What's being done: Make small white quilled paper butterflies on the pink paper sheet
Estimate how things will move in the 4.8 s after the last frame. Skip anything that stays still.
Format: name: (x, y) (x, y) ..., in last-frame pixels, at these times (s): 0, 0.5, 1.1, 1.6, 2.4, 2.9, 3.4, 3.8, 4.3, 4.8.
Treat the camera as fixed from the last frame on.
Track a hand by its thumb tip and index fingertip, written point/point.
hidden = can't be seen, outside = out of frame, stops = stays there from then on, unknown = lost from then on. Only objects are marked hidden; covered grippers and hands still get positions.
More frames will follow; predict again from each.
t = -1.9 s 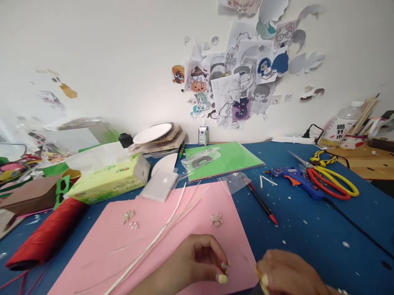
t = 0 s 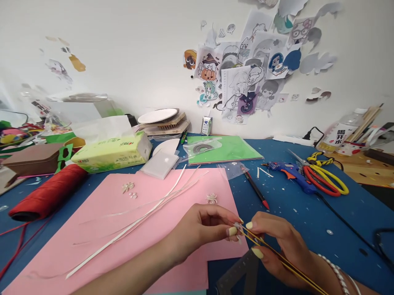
yellow tweezers: (282, 260) (281, 259) (280, 261) (258, 263) (274, 269) (268, 265) (278, 243) (284, 245) (282, 255) (293, 259)
small white quilled paper coil: (237, 225) (236, 229) (234, 229) (235, 233) hidden hidden hidden hidden (230, 221) (232, 223)
left hand: (237, 234)/(240, 224) (238, 238)/(240, 231) (242, 239)/(239, 233) (244, 240)/(238, 237) (241, 228)/(239, 251) (238, 220)/(237, 246) (234, 213)/(232, 240) (236, 222)/(239, 225) (236, 221)/(243, 221) (241, 234)/(235, 224)
right hand: (262, 246)/(253, 232) (260, 244)/(249, 236) (258, 244)/(241, 233) (253, 255)/(236, 269) (249, 248)/(237, 244) (250, 246)/(237, 244) (255, 214)/(244, 208) (254, 222)/(246, 207) (257, 234)/(246, 224) (255, 233)/(246, 218)

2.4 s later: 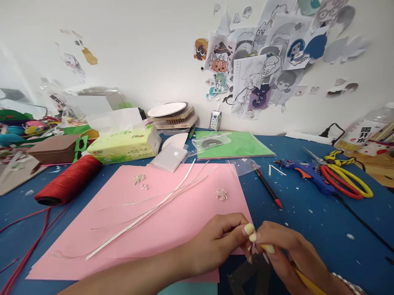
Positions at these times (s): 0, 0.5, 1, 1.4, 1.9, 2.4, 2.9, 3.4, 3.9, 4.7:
yellow tweezers: (295, 270) (288, 265) (297, 244) (304, 246) (304, 257) (315, 262) (313, 257) (297, 260) (285, 263) hidden
small white quilled paper coil: hidden hidden hidden hidden (243, 216) (245, 219) (247, 224) (250, 229) stops
left hand: (257, 225)/(254, 247) (253, 217)/(251, 242) (248, 210)/(246, 236) (250, 218)/(252, 221) (250, 217)/(256, 218) (255, 231)/(248, 220) (248, 216)/(248, 214) (253, 225)/(254, 230) (252, 223)/(255, 232) (250, 219)/(254, 231)
right hand: (266, 246)/(254, 241) (266, 244)/(254, 241) (270, 212)/(259, 205) (270, 219)/(262, 204) (273, 232)/(263, 221) (272, 231)/(262, 216) (284, 234)/(275, 219) (293, 262)/(282, 238) (278, 260)/(263, 257) unknown

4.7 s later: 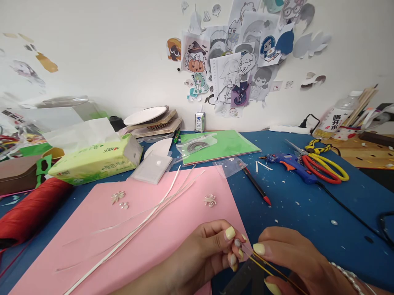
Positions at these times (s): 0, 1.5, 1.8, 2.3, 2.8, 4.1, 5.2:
yellow tweezers: hidden (283, 273) (284, 275) (282, 276) (283, 277) (261, 269) (297, 247)
left hand: (236, 230)/(242, 242) (242, 241)/(248, 247) (244, 244)/(252, 247) (244, 244)/(252, 245) (247, 250)/(247, 249) (244, 237)/(241, 247) (233, 219)/(235, 243)

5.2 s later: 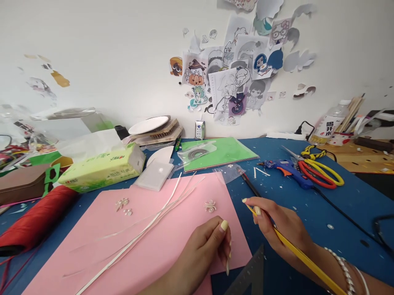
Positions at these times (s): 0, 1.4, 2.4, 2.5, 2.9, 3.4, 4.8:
yellow tweezers: (291, 247) (275, 267) (278, 267) (278, 267) (284, 271) (286, 267) (291, 265)
small white quilled paper coil: hidden (233, 230) (233, 233) (233, 233) (234, 232) (238, 238) (237, 254)
left hand: (232, 222)/(234, 247) (229, 218)/(236, 231) (229, 222)/(235, 237) (230, 222)/(235, 237) (242, 240)/(242, 231) (241, 238)/(244, 251) (252, 260)/(247, 269)
right hand: (260, 219)/(245, 207) (266, 255)/(252, 243) (261, 248)/(243, 238) (261, 249)/(242, 239) (263, 253)/(244, 240) (261, 250)/(245, 237) (275, 242)/(262, 234)

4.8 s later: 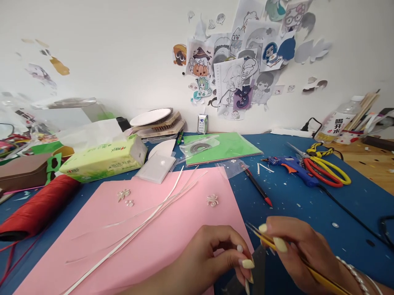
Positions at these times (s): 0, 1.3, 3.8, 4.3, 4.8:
yellow tweezers: (298, 262) (281, 277) (263, 272) (261, 275) (257, 262)
left hand: (255, 255)/(249, 263) (253, 266)/(261, 268) (252, 255)/(251, 257) (252, 250)/(244, 253) (244, 233)/(243, 247)
right hand: (281, 238)/(268, 230) (280, 281)/(261, 271) outside/(255, 292) (256, 275)/(262, 292) (258, 265)/(238, 268)

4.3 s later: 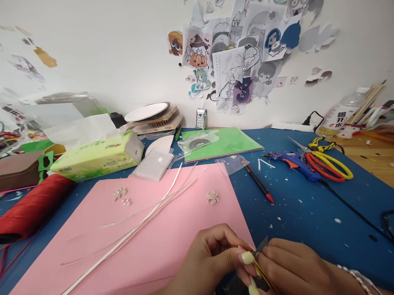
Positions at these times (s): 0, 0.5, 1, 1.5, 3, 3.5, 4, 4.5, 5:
yellow tweezers: (263, 275) (260, 264) (275, 275) (298, 247) (288, 245) (299, 258) (295, 276) (297, 274) (295, 280)
small white quilled paper coil: (241, 248) hidden hidden hidden hidden hidden (234, 221) (237, 232) (239, 238)
left hand: (255, 251)/(246, 253) (246, 232)/(245, 246) (238, 222)/(240, 240) (232, 222)/(234, 237) (229, 225)/(228, 243) (229, 225)/(242, 221) (236, 215)/(244, 231) (239, 220)/(243, 250) (246, 228)/(249, 257)
right hand: (258, 275)/(265, 292) (262, 267)/(241, 269) (254, 254)/(236, 246) (249, 224)/(239, 214) (255, 214)/(240, 204) (264, 222)/(249, 211) (275, 253)/(259, 247) (274, 251)/(263, 244) (277, 258)/(260, 252)

